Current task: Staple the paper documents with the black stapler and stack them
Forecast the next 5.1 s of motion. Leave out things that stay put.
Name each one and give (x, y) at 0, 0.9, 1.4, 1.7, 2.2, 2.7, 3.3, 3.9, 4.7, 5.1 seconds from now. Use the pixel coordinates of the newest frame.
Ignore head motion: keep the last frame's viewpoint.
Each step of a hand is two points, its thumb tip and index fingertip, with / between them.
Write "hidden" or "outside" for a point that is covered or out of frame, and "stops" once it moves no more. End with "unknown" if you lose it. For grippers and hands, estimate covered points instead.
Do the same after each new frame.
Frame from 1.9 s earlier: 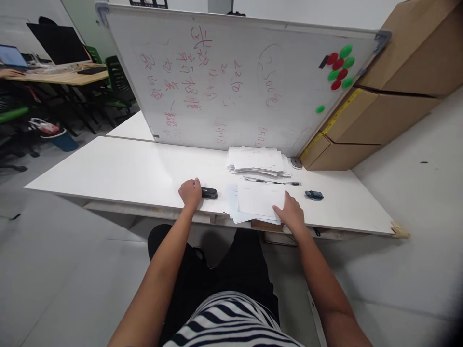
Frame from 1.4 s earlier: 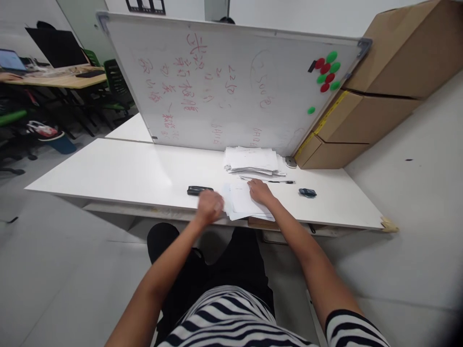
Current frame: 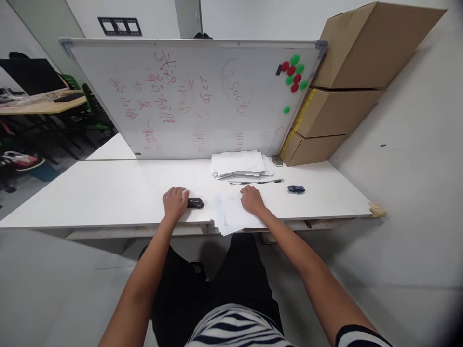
white paper set with printed heading: hidden hidden hidden hidden hidden (240, 162) (239, 161) (240, 157) (236, 159) (215, 213)
left hand: (188, 191)/(189, 191) (182, 191)/(186, 197) (182, 191)/(186, 197) (181, 191)/(186, 197) (181, 191)/(185, 196) (181, 191)/(185, 195) (180, 191)/(184, 194) (179, 190)/(184, 195) (179, 189)/(183, 195) (185, 232)/(194, 216)
right hand: (245, 196)/(242, 193) (236, 170)/(237, 170) (233, 173)/(237, 169) (233, 174)/(238, 167) (234, 168)/(236, 168) (233, 169)/(241, 163) (238, 165)/(242, 166) (242, 173)/(242, 168) (244, 175)/(244, 176) (228, 238)/(219, 230)

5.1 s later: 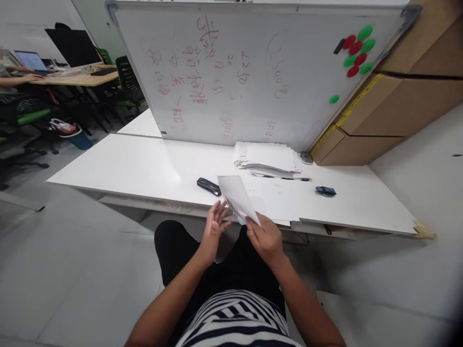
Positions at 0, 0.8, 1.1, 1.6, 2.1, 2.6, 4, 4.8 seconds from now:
white paper set with printed heading: (238, 200) (226, 230) (231, 236) (240, 235) (241, 233) (236, 250) (255, 197) (244, 209)
left hand: (210, 213)/(217, 199) (208, 222)/(212, 217) (215, 225)/(219, 221) (215, 231)/(215, 219) (220, 238)/(221, 228) (211, 228)/(221, 231) (241, 194)/(238, 186) (219, 194)/(218, 182)
right hand: (249, 226)/(241, 217) (251, 250)/(245, 243) (253, 240)/(248, 232) (263, 235)/(263, 244) (267, 232)/(265, 239) (260, 233)/(257, 236) (272, 204)/(269, 201) (258, 219)/(258, 215)

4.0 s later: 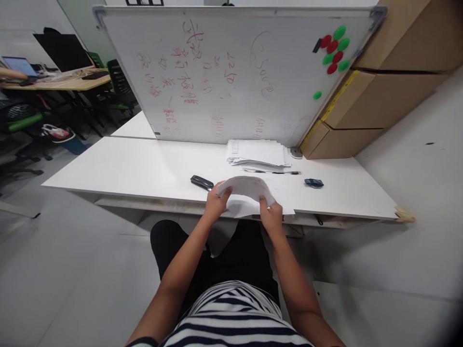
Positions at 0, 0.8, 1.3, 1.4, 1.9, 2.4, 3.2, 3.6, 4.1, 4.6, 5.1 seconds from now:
white paper set with printed heading: (246, 190) (237, 203) (236, 202) (235, 202) (226, 201) (225, 204) (299, 169) (263, 199) stops
left hand: (232, 188)/(229, 181) (213, 190)/(211, 179) (211, 187)/(208, 179) (211, 187)/(208, 179) (208, 183)/(208, 182) (208, 183)/(208, 183) (203, 172)/(197, 176) stops
right hand: (262, 196)/(260, 194) (250, 211)/(251, 209) (248, 211)/(249, 208) (248, 211)/(248, 208) (239, 210)/(239, 207) (235, 214)/(236, 211) (306, 187)/(308, 184) (281, 197)/(285, 198) (266, 193)/(269, 181) (259, 169)/(259, 161) (262, 164)/(259, 160)

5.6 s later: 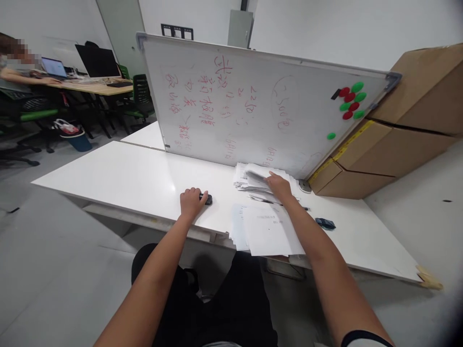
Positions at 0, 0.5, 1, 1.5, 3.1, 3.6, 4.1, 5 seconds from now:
white paper set with dense text: (263, 178) (262, 178) (259, 178) (280, 195) hidden hidden (288, 240) (229, 208)
single white paper sheet: hidden hidden hidden hidden (232, 146) (267, 176) stops
left hand: (206, 193)/(200, 197) (206, 194)/(201, 197) (206, 193)/(201, 197) (205, 193)/(202, 192) (236, 156)/(236, 159) (275, 191)/(275, 186) (271, 238)/(270, 232) (220, 209)/(220, 207)
right hand: (268, 181)/(268, 184) (265, 184)/(263, 184) (264, 183)/(261, 182) (302, 210)/(294, 206) unknown

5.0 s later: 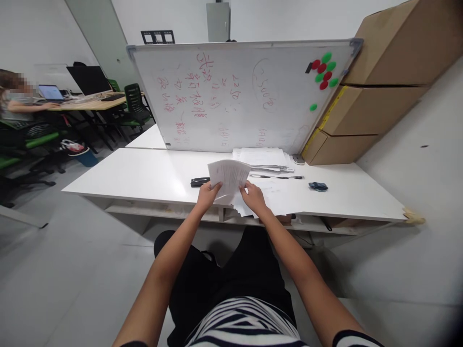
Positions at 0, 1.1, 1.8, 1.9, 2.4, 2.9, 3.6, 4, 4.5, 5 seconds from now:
black stapler: (201, 181) (205, 186) (203, 187) (203, 188) (202, 188) (201, 188) (206, 192) (201, 192) (205, 192) (207, 189)
white paper set with dense text: (229, 182) (250, 215) (229, 211) (227, 211) (218, 210) (217, 210) (218, 213) (223, 215) (264, 209) (262, 212)
left hand: (221, 183)/(221, 184) (206, 193)/(205, 186) (202, 193)/(204, 188) (202, 193)/(204, 188) (201, 194)/(204, 189) (208, 172)/(208, 175) (214, 177)/(211, 180) (202, 175)/(202, 181) (198, 172)/(205, 182) (196, 173)/(204, 182)
right hand: (242, 186)/(240, 185) (264, 226)/(260, 222) (240, 219)/(236, 218) (238, 218)/(235, 217) (227, 217)/(224, 215) (223, 222)/(218, 224) (218, 222)/(221, 236) (231, 221)/(229, 221) (266, 219)/(262, 218) (282, 215)/(278, 211)

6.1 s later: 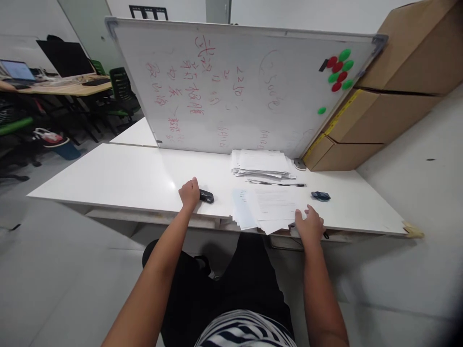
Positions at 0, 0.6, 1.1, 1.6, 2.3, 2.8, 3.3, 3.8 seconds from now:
white paper set with dense text: (277, 209) (261, 206) (257, 206) (258, 207) (256, 206) (259, 210) (259, 209) (256, 205)
right hand: (299, 211)/(307, 206) (277, 213)/(282, 207) (261, 197)/(260, 189) (247, 188)/(247, 189) (246, 190)/(244, 184) (253, 225)/(244, 190) (253, 233)/(240, 201) (246, 185)/(247, 181)

